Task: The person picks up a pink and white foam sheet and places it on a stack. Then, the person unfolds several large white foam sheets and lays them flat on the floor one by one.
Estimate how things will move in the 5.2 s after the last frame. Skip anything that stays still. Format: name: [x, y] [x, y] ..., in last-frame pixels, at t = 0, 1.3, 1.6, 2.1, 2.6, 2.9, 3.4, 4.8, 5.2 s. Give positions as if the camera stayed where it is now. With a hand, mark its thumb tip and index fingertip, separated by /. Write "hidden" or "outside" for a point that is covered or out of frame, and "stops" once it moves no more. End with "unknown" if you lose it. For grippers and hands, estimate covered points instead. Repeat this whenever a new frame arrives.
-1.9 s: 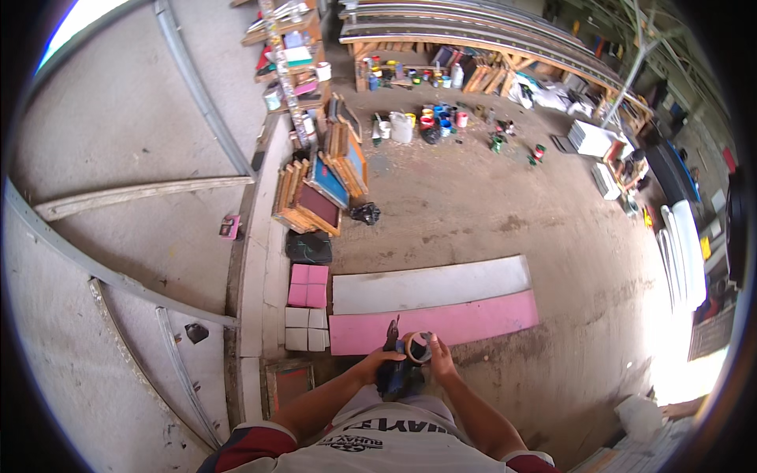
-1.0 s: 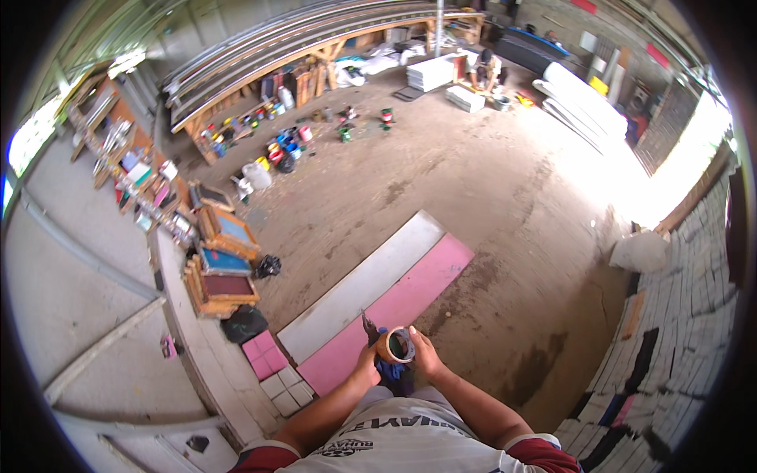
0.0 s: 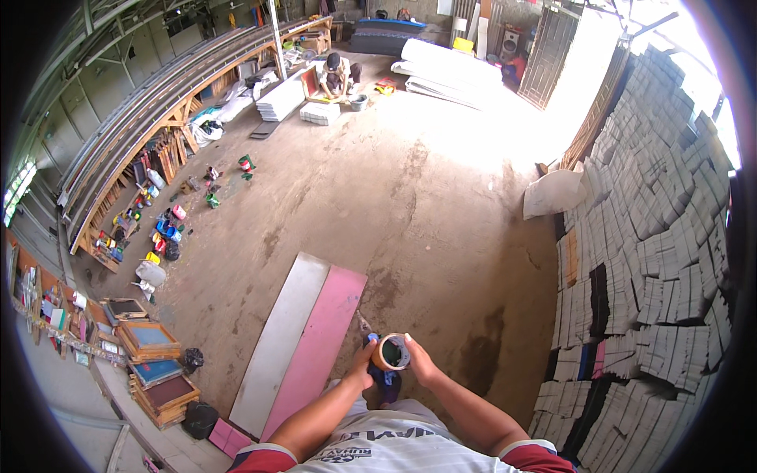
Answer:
roll of brown tape: [392, 352] [376, 182] [346, 169] [293, 157] [245, 154] [215, 172] [161, 197] [100, 291] [97, 328]
scissors bunched with blue cloth: [375, 352] [365, 184] [337, 169] [286, 161] [241, 161] [215, 178] [161, 204] [103, 296] [99, 309]
left hand: [374, 338]/[386, 340] [358, 183]/[367, 187] [331, 174]/[341, 173] [280, 165]/[289, 164] [236, 170]/[242, 167] [212, 191]/[214, 185] [159, 215]/[163, 213] [105, 304]/[111, 304] [102, 317]/[106, 316]
right hand: [408, 334]/[390, 340] [380, 171]/[374, 188] [347, 159]/[346, 178] [290, 149]/[291, 164] [245, 151]/[242, 156] [220, 169]/[209, 175] [165, 195]/[158, 198] [105, 290]/[103, 294] [99, 329]/[98, 328]

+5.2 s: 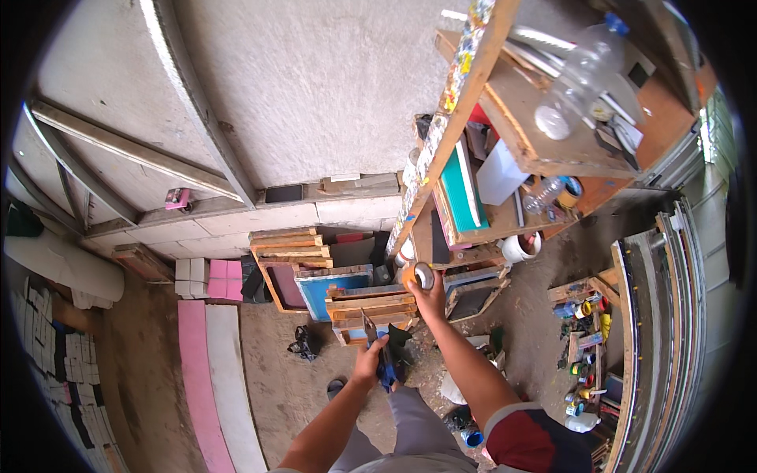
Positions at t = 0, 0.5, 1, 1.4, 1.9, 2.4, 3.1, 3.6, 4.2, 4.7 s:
roll of brown tape: [418, 278] [427, 253] [460, 275] [449, 256] [448, 251] [448, 231] [430, 217] [427, 220] [427, 220] hidden
scissors bunched with blue cloth: [382, 357] [399, 335] [431, 255] [428, 232] [428, 230] [424, 228] [420, 235] [424, 246] [424, 246] hidden
left hand: [384, 336]/[388, 339] [403, 324]/[406, 330] [443, 255]/[428, 263] [441, 237]/[427, 245] [441, 236]/[426, 234] [434, 231]/[419, 230] [428, 240]/[416, 231] [390, 329]/[387, 328] [356, 418]/[359, 419] [304, 458]/[310, 456]
right hand: [409, 282]/[430, 269] [418, 260]/[437, 246] [458, 279]/[470, 272] [441, 265]/[453, 257] [438, 262]/[452, 256] [442, 244]/[453, 234] [427, 220]/[433, 213] [415, 287]/[415, 270] [337, 386]/[330, 376] [278, 426]/[272, 417]

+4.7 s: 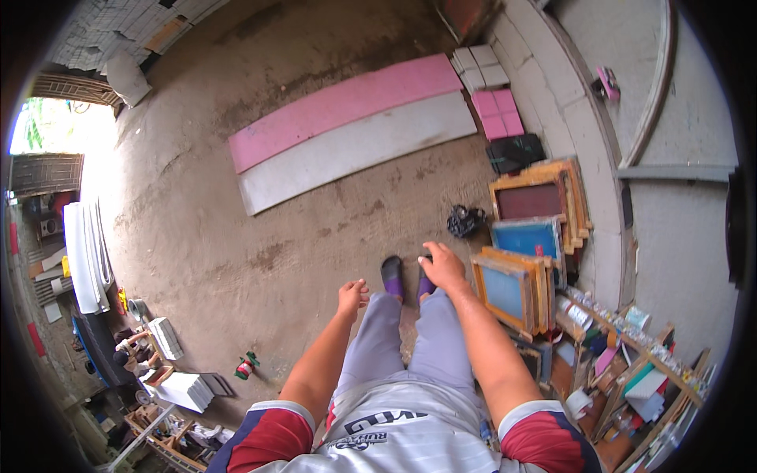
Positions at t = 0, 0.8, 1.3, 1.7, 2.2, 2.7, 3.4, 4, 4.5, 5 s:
long white foam strip: [357, 145] [357, 145] [357, 145] [351, 156] [341, 142] [318, 98] [332, 115] [330, 113] stops
long pink foam strip: [345, 106] [345, 106] [345, 106] [345, 106] [345, 106] [345, 106] [345, 106] [345, 106] [332, 121] [335, 122]
left hand: [364, 282]/[365, 284] [339, 195]/[345, 204] [327, 189]/[334, 203] [324, 187]/[328, 202] [313, 181]/[316, 184] [284, 142]/[285, 145] [310, 143]/[316, 152] [305, 139]/[312, 149] [293, 129]/[301, 138] [300, 136]/[306, 145]
right hand: [422, 259]/[427, 245] [383, 183]/[384, 170] [387, 165]/[403, 172] [397, 158]/[405, 172] [399, 140]/[402, 145] [373, 92]/[377, 94] [389, 114]/[394, 122] [383, 107]/[388, 115] [373, 90]/[389, 97] [369, 106]/[362, 101]

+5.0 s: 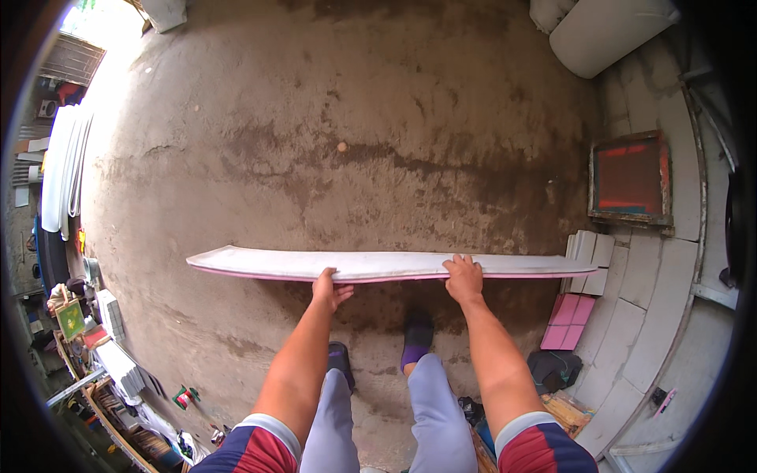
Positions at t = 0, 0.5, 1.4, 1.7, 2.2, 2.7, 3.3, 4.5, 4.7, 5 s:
long white foam strip: [394, 263] [349, 288] [291, 5] outside outside outside outside hidden hidden hidden
long pink foam strip: [394, 278] [350, 304] outside outside outside outside outside outside stops
left hand: [333, 268]/[336, 274] [269, 317]/[228, 290] [233, 18]/[233, 10] outside outside outside outside outside outside outside
right hand: [452, 279]/[446, 264] [450, 314]/[443, 300] [411, 22]/[412, 11] outside outside outside outside outside outside outside

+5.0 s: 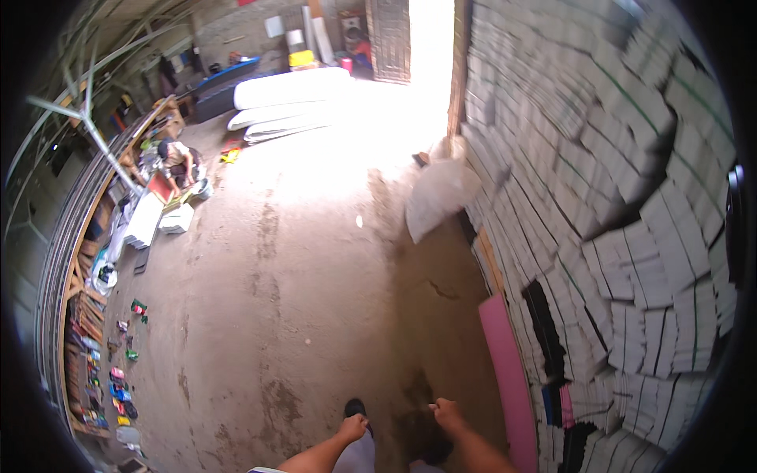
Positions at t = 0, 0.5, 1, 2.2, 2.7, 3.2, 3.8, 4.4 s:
left hand: [371, 422]/[364, 420] [335, 322]/[354, 331] [309, 252]/[316, 260] [325, 136]/[326, 143] [326, 119]/[326, 124] [335, 94]/[334, 99] [336, 103]/[335, 107] [379, 109]/[378, 115]
right hand: [429, 407]/[434, 403] [337, 347]/[335, 330] [337, 238]/[339, 237] [349, 121]/[352, 123] [350, 100]/[353, 104] [350, 87]/[353, 90] [355, 96]/[360, 99] [386, 116]/[393, 120]

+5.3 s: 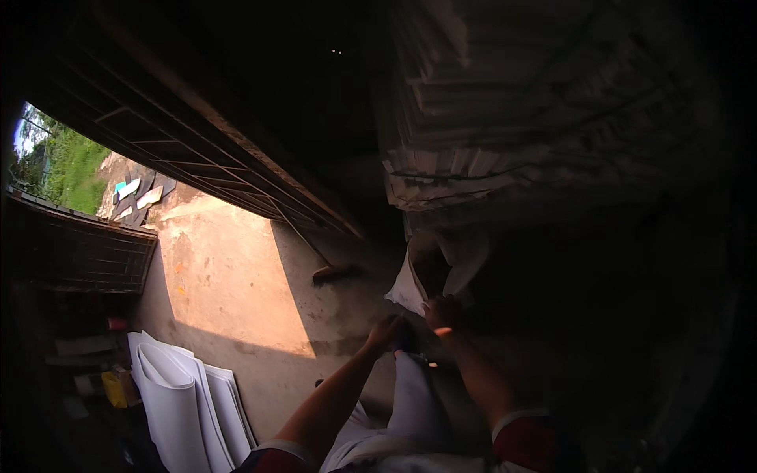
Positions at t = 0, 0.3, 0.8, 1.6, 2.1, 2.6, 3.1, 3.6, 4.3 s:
white woven sack: [432, 274] [423, 288] [408, 304] [396, 264] [396, 252] [375, 267] [334, 329] hidden hidden
left hand: [400, 322]/[399, 329] [396, 343]/[393, 343] [369, 347]/[373, 355] [375, 251]/[371, 250] [385, 270]/[368, 272] [355, 306]/[360, 308] [267, 395]/[277, 395] [240, 413]/[249, 410] [208, 411]/[215, 408]
right hand: [429, 305]/[436, 303] [432, 317]/[429, 299] [452, 303]/[450, 294] [429, 279]/[431, 279] [434, 267]/[441, 259] [377, 289]/[382, 270] [268, 387]/[273, 380] [228, 390]/[230, 381] [176, 391]/[184, 382]

